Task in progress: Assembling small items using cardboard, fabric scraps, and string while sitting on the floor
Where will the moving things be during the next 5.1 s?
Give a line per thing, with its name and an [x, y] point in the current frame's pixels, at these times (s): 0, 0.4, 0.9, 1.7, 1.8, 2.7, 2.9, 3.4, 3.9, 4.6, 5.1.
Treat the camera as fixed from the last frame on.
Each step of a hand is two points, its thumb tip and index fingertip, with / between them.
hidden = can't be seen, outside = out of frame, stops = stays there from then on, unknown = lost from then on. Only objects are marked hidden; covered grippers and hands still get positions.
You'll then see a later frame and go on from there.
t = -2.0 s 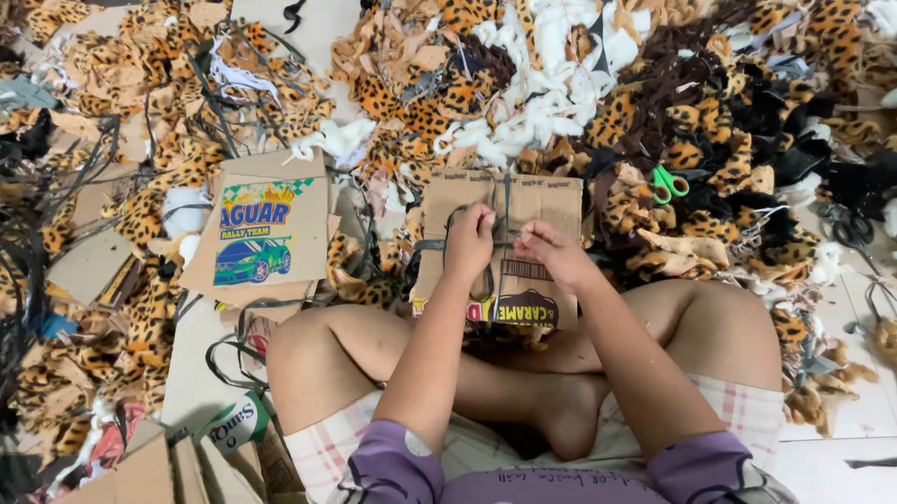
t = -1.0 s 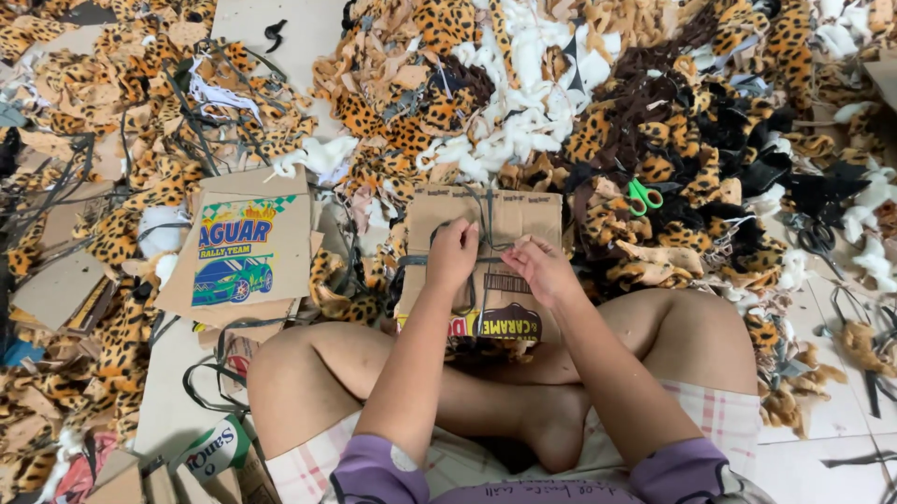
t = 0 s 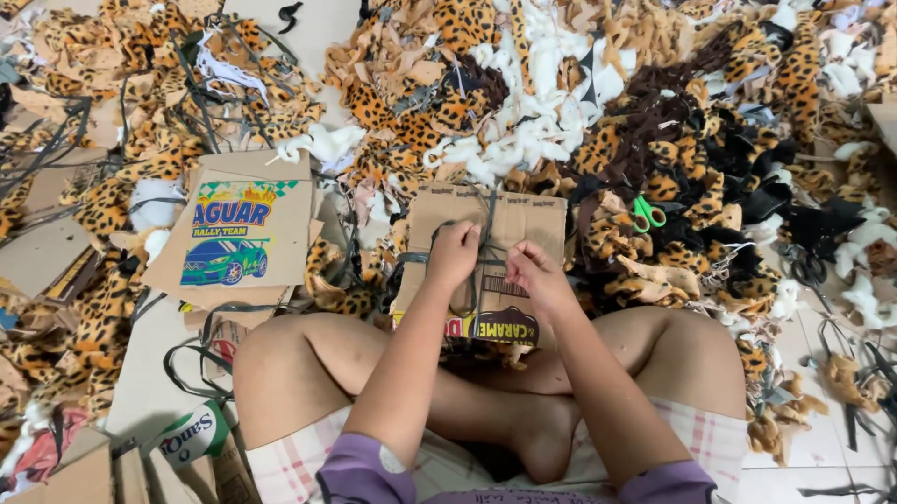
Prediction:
left hand: [482, 229]/[480, 242] [474, 224]/[466, 246] [468, 244]/[460, 251] [440, 275]/[406, 262] [445, 277]/[410, 260] [462, 265]/[415, 260] [449, 263]/[380, 241] [442, 245]/[408, 217] [455, 257]/[440, 258] [449, 226]/[422, 198] [459, 246]/[455, 247]
right hand: [510, 252]/[511, 261] [505, 257]/[507, 269] [481, 259]/[498, 248] [475, 250]/[481, 245] [474, 246]/[483, 242] [499, 232]/[546, 202] [518, 219]/[555, 186] [456, 246]/[464, 213] [453, 262]/[484, 216] [479, 260]/[485, 263] [492, 254]/[488, 260]

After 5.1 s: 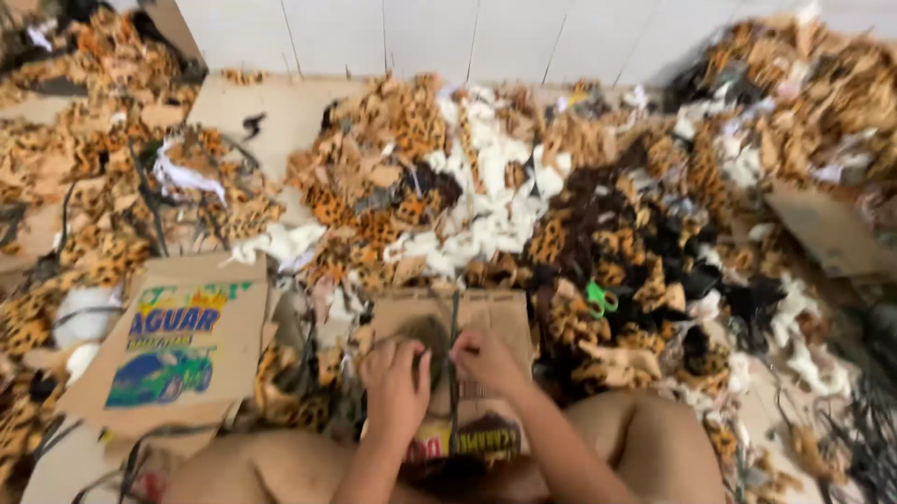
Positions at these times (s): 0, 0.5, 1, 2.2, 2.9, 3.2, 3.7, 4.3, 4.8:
cardboard bundle tied with black string: [451, 372] [450, 374] [451, 373] [460, 359] outside outside outside outside outside
left hand: [426, 353]/[422, 354] [450, 375]/[437, 369] [449, 374]/[438, 371] [381, 416]/[388, 342] [880, 462]/[800, 436] outside outside [843, 499]/[835, 484] [836, 495]/[849, 492]
right hand: [460, 354]/[457, 361] [451, 360]/[446, 345] [458, 350]/[457, 342] [438, 346]/[450, 346] outside outside outside [864, 502]/[856, 487] outside/[846, 501]

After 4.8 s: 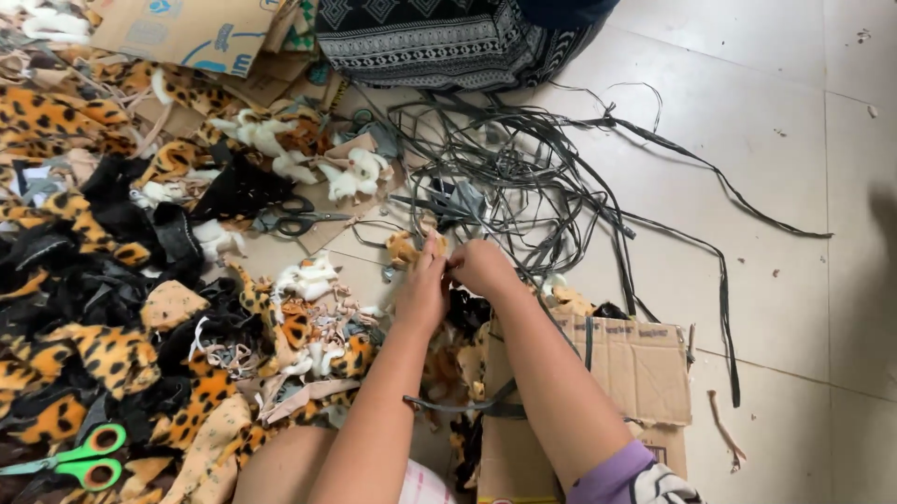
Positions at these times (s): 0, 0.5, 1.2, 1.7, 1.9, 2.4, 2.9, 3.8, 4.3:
long black plastic string strands: [446, 252] [344, 274] outside outside outside outside outside outside outside
left hand: [440, 284]/[445, 263] [243, 278]/[260, 278] outside outside outside outside outside outside outside
right hand: [453, 272]/[450, 272] [448, 281]/[447, 276] [210, 490]/[235, 489] outside outside outside outside outside [24, 502]/outside

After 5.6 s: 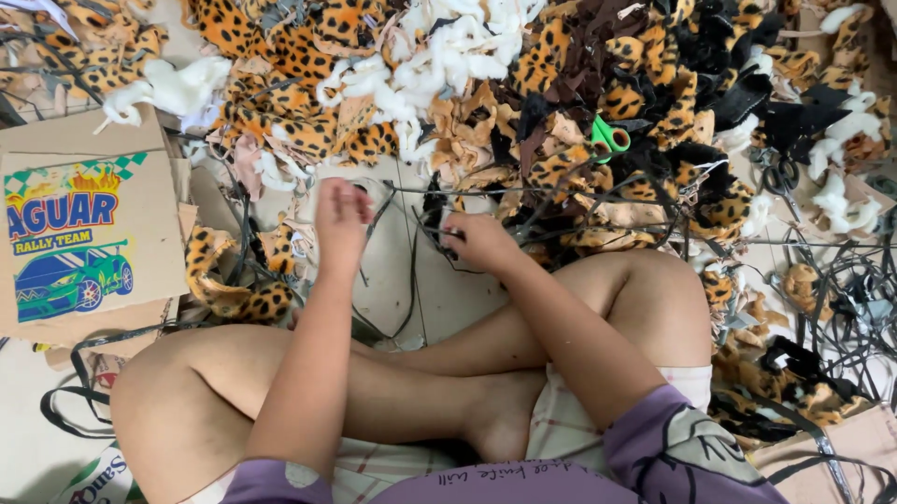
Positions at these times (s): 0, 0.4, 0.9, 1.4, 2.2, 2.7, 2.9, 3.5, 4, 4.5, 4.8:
long black plastic string strands: [421, 224] [411, 225] [439, 251] [399, 141] [350, 167] [312, 267] [297, 275] [413, 204] [294, 227] [388, 259] [399, 265]
left hand: [340, 190]/[354, 190] [363, 201]/[368, 203] [422, 253]/[422, 262] [402, 230]/[387, 244] [131, 147]/[122, 156] outside outside [374, 215]/[372, 211] outside [277, 189]/[358, 190] [256, 180]/[325, 198]
right hand: [444, 241]/[445, 232] [431, 252]/[444, 256] [463, 213]/[464, 195] [501, 170]/[491, 171] [516, 184]/[514, 177] [488, 206]/[477, 209] [457, 255]/[442, 244] [451, 238]/[439, 210] [512, 200]/[522, 198] [423, 266]/[422, 194] [455, 273]/[433, 252]

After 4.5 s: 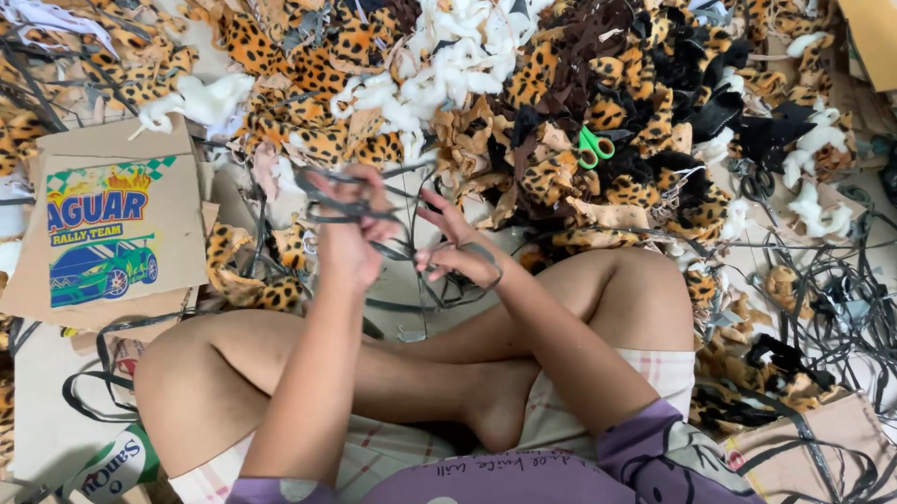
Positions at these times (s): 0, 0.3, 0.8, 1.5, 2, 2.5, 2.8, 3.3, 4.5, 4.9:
long black plastic string strands: [395, 245] [405, 252] [392, 251] [368, 201] [523, 216] [508, 167] [431, 174] [510, 214] [330, 279] [400, 254]
left hand: [301, 176]/[371, 180] [284, 168]/[342, 185] [166, 184]/[205, 170] [283, 188]/[305, 191] [496, 215]/[505, 210] [378, 144]/[379, 139] [203, 181]/[228, 156] [496, 223]/[498, 231] [77, 265]/[80, 258] [377, 249]/[374, 243]
right hand: [426, 254]/[426, 192] [455, 265]/[435, 245] [687, 146]/[682, 149] [669, 186]/[669, 172] [561, 220]/[560, 217] [618, 201]/[618, 195] [609, 199]/[600, 204] [539, 220]/[544, 232] [433, 279]/[440, 276] [410, 265]/[416, 266]

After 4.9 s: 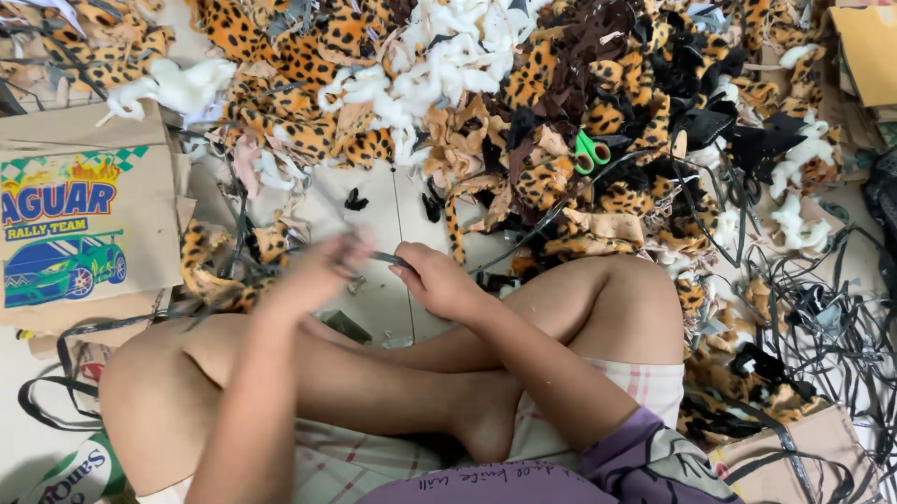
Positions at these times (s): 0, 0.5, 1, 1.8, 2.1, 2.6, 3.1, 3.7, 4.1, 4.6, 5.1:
long black plastic string strands: [385, 258] [338, 219] [313, 265] [408, 240] [404, 251] [405, 247] [326, 186] [385, 187] [280, 198] [247, 234] [180, 298]
left hand: [362, 253]/[358, 245] [134, 256]/[144, 249] [33, 258]/[40, 254] [414, 245]/[410, 264] [415, 250]/[411, 268] [416, 246]/[412, 251] [214, 233]/[220, 214] [204, 209]/[198, 211] [136, 219]/[144, 200] outside outside/[6, 248]
right hand: [396, 269]/[402, 270] [534, 209]/[527, 223] [521, 243]/[514, 246] [420, 240]/[412, 227] [417, 233]/[416, 234] [423, 225]/[430, 232] [528, 167]/[515, 176] [649, 155]/[630, 162] [621, 140]/[660, 128] [372, 220]/[374, 179] [341, 307]/[341, 243]

